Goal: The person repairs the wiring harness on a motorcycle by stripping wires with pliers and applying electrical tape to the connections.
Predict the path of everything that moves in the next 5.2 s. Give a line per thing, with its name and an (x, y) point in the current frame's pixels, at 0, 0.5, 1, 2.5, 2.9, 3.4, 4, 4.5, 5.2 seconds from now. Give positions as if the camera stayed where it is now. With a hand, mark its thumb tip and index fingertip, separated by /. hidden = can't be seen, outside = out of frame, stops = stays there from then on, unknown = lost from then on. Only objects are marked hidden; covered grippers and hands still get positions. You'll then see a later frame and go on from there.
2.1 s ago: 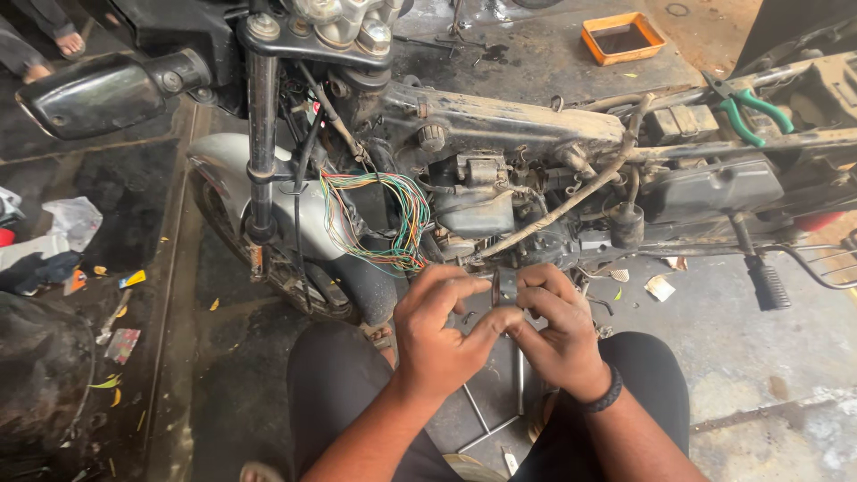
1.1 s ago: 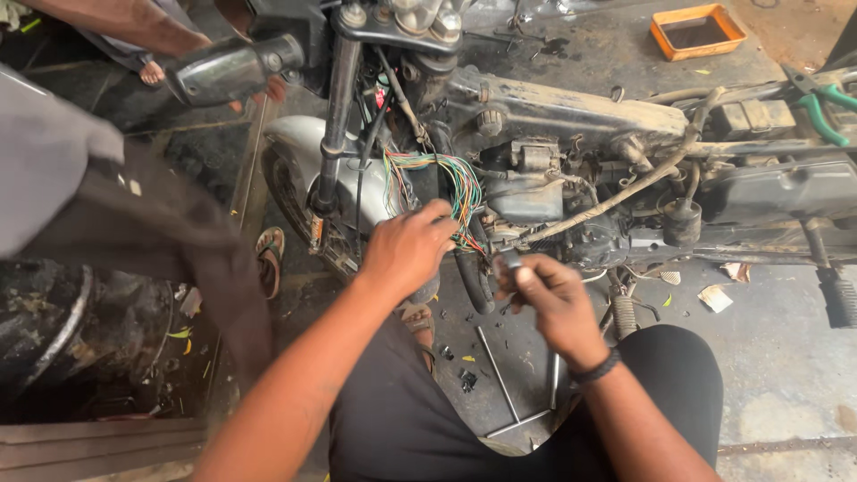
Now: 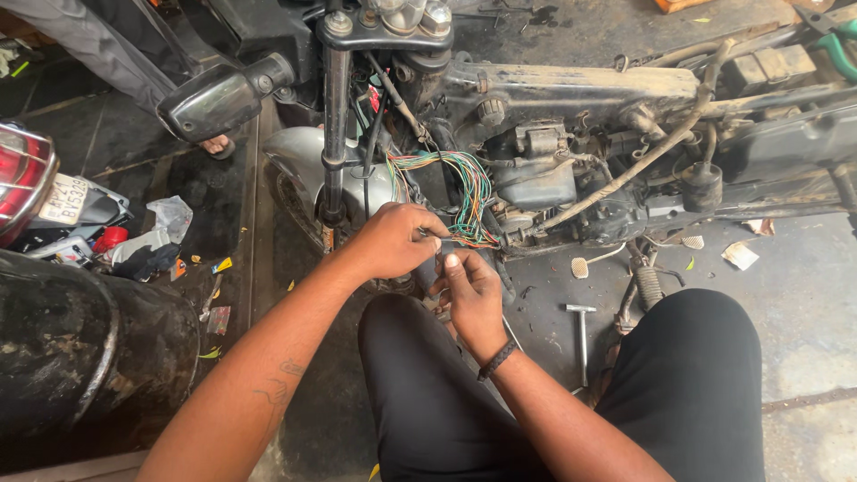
black electrical tape roll: (451, 257) (443, 253) (444, 250) (432, 204) (439, 201) (435, 242) (439, 187) (424, 196) (430, 238)
multicolored wiring harness: (453, 195) (450, 194) (447, 195) (443, 179) (439, 176) (437, 187) (434, 167) (431, 169) (440, 183)
left hand: (435, 241)/(443, 232) (441, 237)/(439, 227) (439, 237)/(435, 233) (427, 224)/(415, 218) (425, 219)/(423, 222) (419, 226)/(420, 226) (424, 228)/(425, 222) (417, 219)/(413, 218) (416, 227)/(415, 222)
right hand: (450, 258)/(439, 264) (445, 259)/(436, 262) (443, 258)/(435, 258) (441, 198)/(456, 179) (464, 195)/(469, 180) (437, 260)/(452, 245) (417, 196)/(435, 196) (436, 201)/(447, 176) (425, 257)/(449, 247)

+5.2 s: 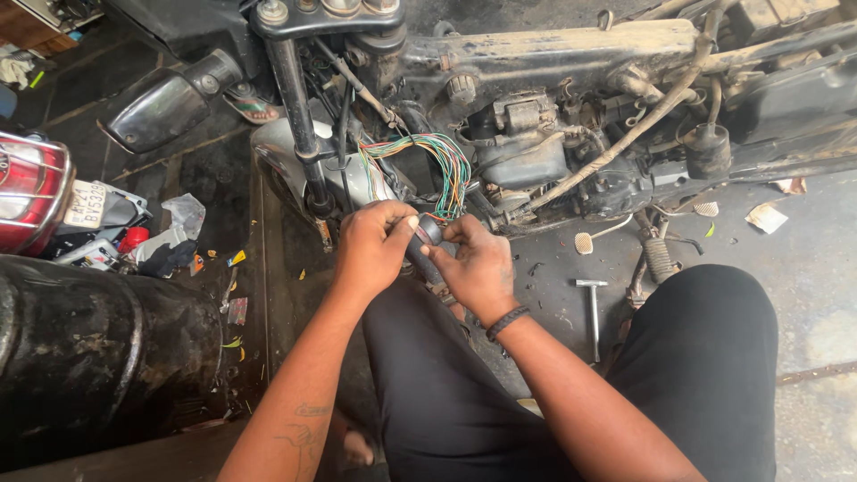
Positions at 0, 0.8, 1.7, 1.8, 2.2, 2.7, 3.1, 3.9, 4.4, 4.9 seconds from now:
black electrical tape roll: (428, 230) hidden (426, 239) (426, 248) (418, 217) (422, 195) (433, 212) (435, 240) (433, 216) (449, 211)
right hand: (424, 249)/(449, 238) (397, 214)/(420, 187) (427, 247)/(443, 237) (424, 258)/(436, 260) (419, 244)/(427, 247) (441, 213)/(423, 218) (457, 193)/(416, 200) (435, 236)/(433, 242) (452, 204)/(460, 208) (484, 207)/(469, 196)

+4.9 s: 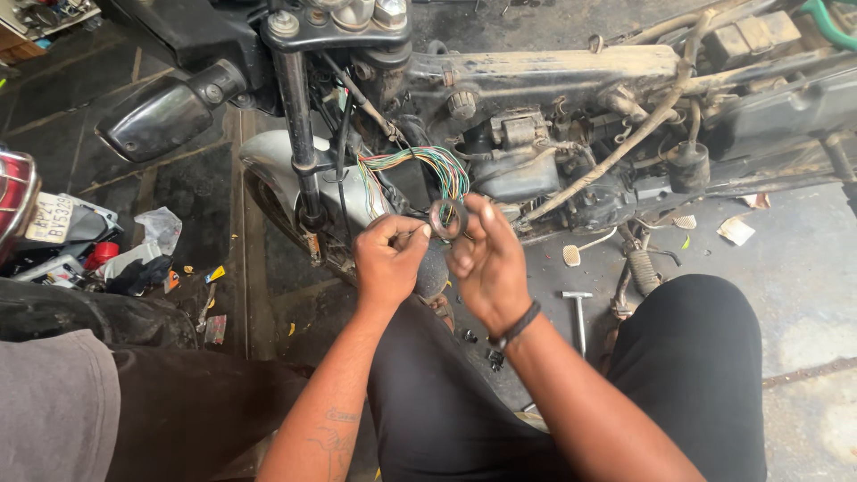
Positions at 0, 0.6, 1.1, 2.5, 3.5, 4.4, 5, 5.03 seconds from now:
black electrical tape roll: (447, 218) (441, 253) (446, 276) (447, 293) hidden hidden hidden hidden
multicolored wiring harness: (431, 178) (443, 184) (446, 193) (443, 185) (438, 175) (451, 194) stops
left hand: (424, 231)/(422, 232) (428, 233)/(427, 228) (444, 255)/(438, 250) (434, 271)/(433, 255) (441, 231)/(447, 227) (448, 230)/(444, 229) (441, 215)/(452, 167) (441, 217)/(445, 186)
right hand: (484, 215)/(468, 203) (439, 244)/(437, 260) (449, 260)/(440, 246) (439, 271)/(435, 270) (451, 339)/(446, 348) (496, 418)/(482, 353) (510, 439)/(488, 375) (511, 439)/(488, 377)

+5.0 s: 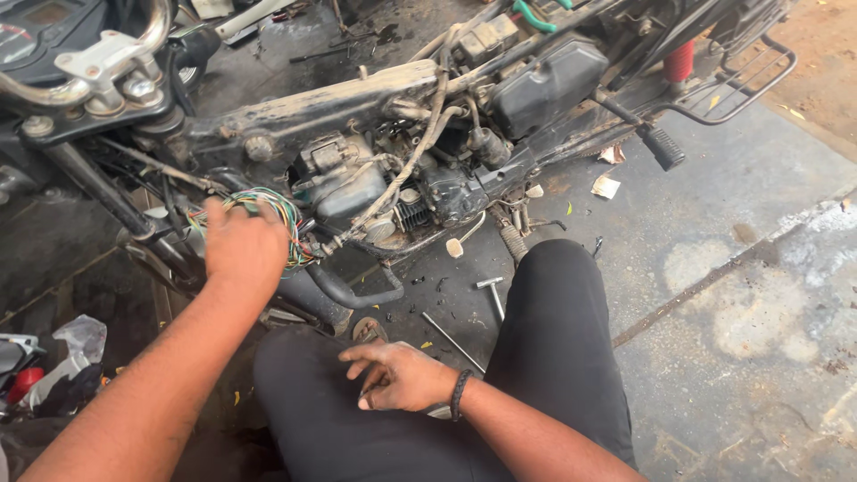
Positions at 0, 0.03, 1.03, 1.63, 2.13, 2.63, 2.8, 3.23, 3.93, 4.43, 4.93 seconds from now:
multicolored wiring harness: (272, 214) (273, 212) (260, 214) (249, 217) (246, 206) (246, 204) (245, 205) (240, 204) (233, 213) (241, 217) (258, 223)
left hand: (263, 232)/(266, 191) (264, 233)/(265, 207) (285, 259)/(284, 256) (262, 277)/(259, 273) (246, 269)/(249, 264) (249, 253)/(251, 247) (256, 252)/(254, 251) (248, 248)/(247, 245) (233, 221)/(230, 220) (190, 181)/(173, 185) (218, 208)/(209, 199)
right hand: (367, 406)/(344, 357) (367, 407)/(344, 358) (454, 149)/(463, 120) (446, 30)/(439, 9) (263, 265)/(267, 259) (271, 259)/(269, 254) (283, 250)/(265, 239) (274, 251)/(276, 247) (266, 213)/(255, 206) (285, 195)/(286, 192) (306, 212)/(310, 210)

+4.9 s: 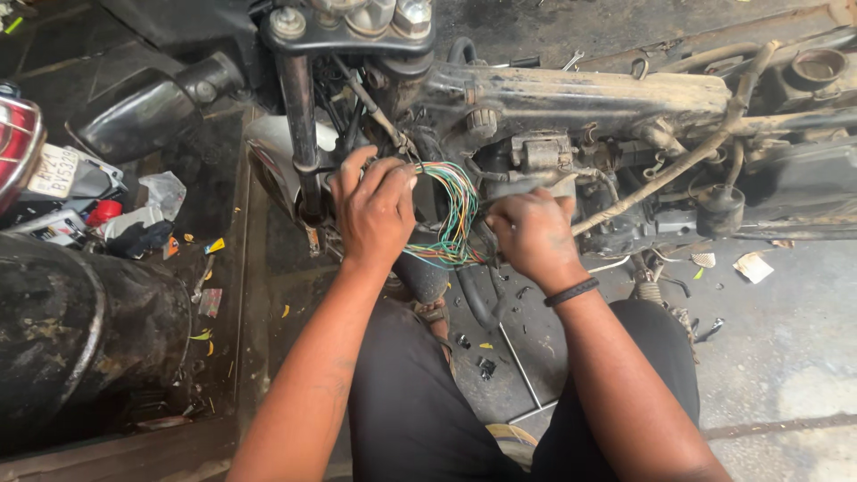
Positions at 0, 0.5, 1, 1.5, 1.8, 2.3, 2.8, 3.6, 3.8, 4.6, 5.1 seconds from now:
multicolored wiring harness: (445, 212) (424, 198) (424, 195) (420, 211) (419, 211) (433, 217) (433, 215) (434, 199) (432, 201) (443, 198) (449, 207)
left hand: (414, 181)/(412, 168) (384, 212)/(362, 201) (371, 224)/(394, 215) (389, 232)/(401, 223) (389, 225)/(407, 229) (400, 211)/(404, 220) (397, 207)/(402, 217) (423, 238)/(415, 265) (418, 239)/(411, 254) (411, 256)/(409, 252) (410, 173)/(411, 174)
right hand: (496, 216)/(497, 213) (451, 202)/(466, 161) (456, 224)/(458, 219) (414, 253)/(418, 245) (415, 262)/(430, 269) (424, 265)/(442, 292) (427, 276)/(445, 295) (449, 261)/(465, 239) (448, 260)/(461, 239) (459, 266)/(472, 233) (449, 186)/(458, 192)

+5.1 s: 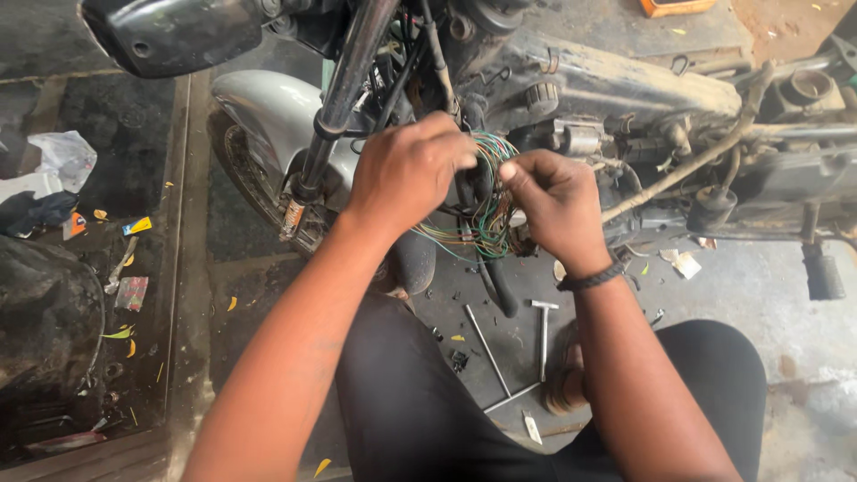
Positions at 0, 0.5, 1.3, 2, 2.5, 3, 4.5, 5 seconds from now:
multicolored wiring harness: (482, 194) (484, 188) (481, 180) (486, 181) (491, 183) (471, 184) (479, 163) (499, 172)
left hand: (467, 154)/(470, 154) (457, 127)/(447, 130) (420, 206)/(422, 197) (405, 193)/(413, 207) (401, 185)/(408, 207) (397, 194)/(399, 192) (438, 193)/(434, 223) (484, 210)/(474, 203)
right hand: (498, 172)/(501, 179) (520, 128)/(524, 140) (488, 217)/(490, 208) (452, 179)/(448, 196) (458, 194)/(465, 224) (487, 209)/(473, 206) (456, 241)/(488, 167) (498, 227)/(527, 189)

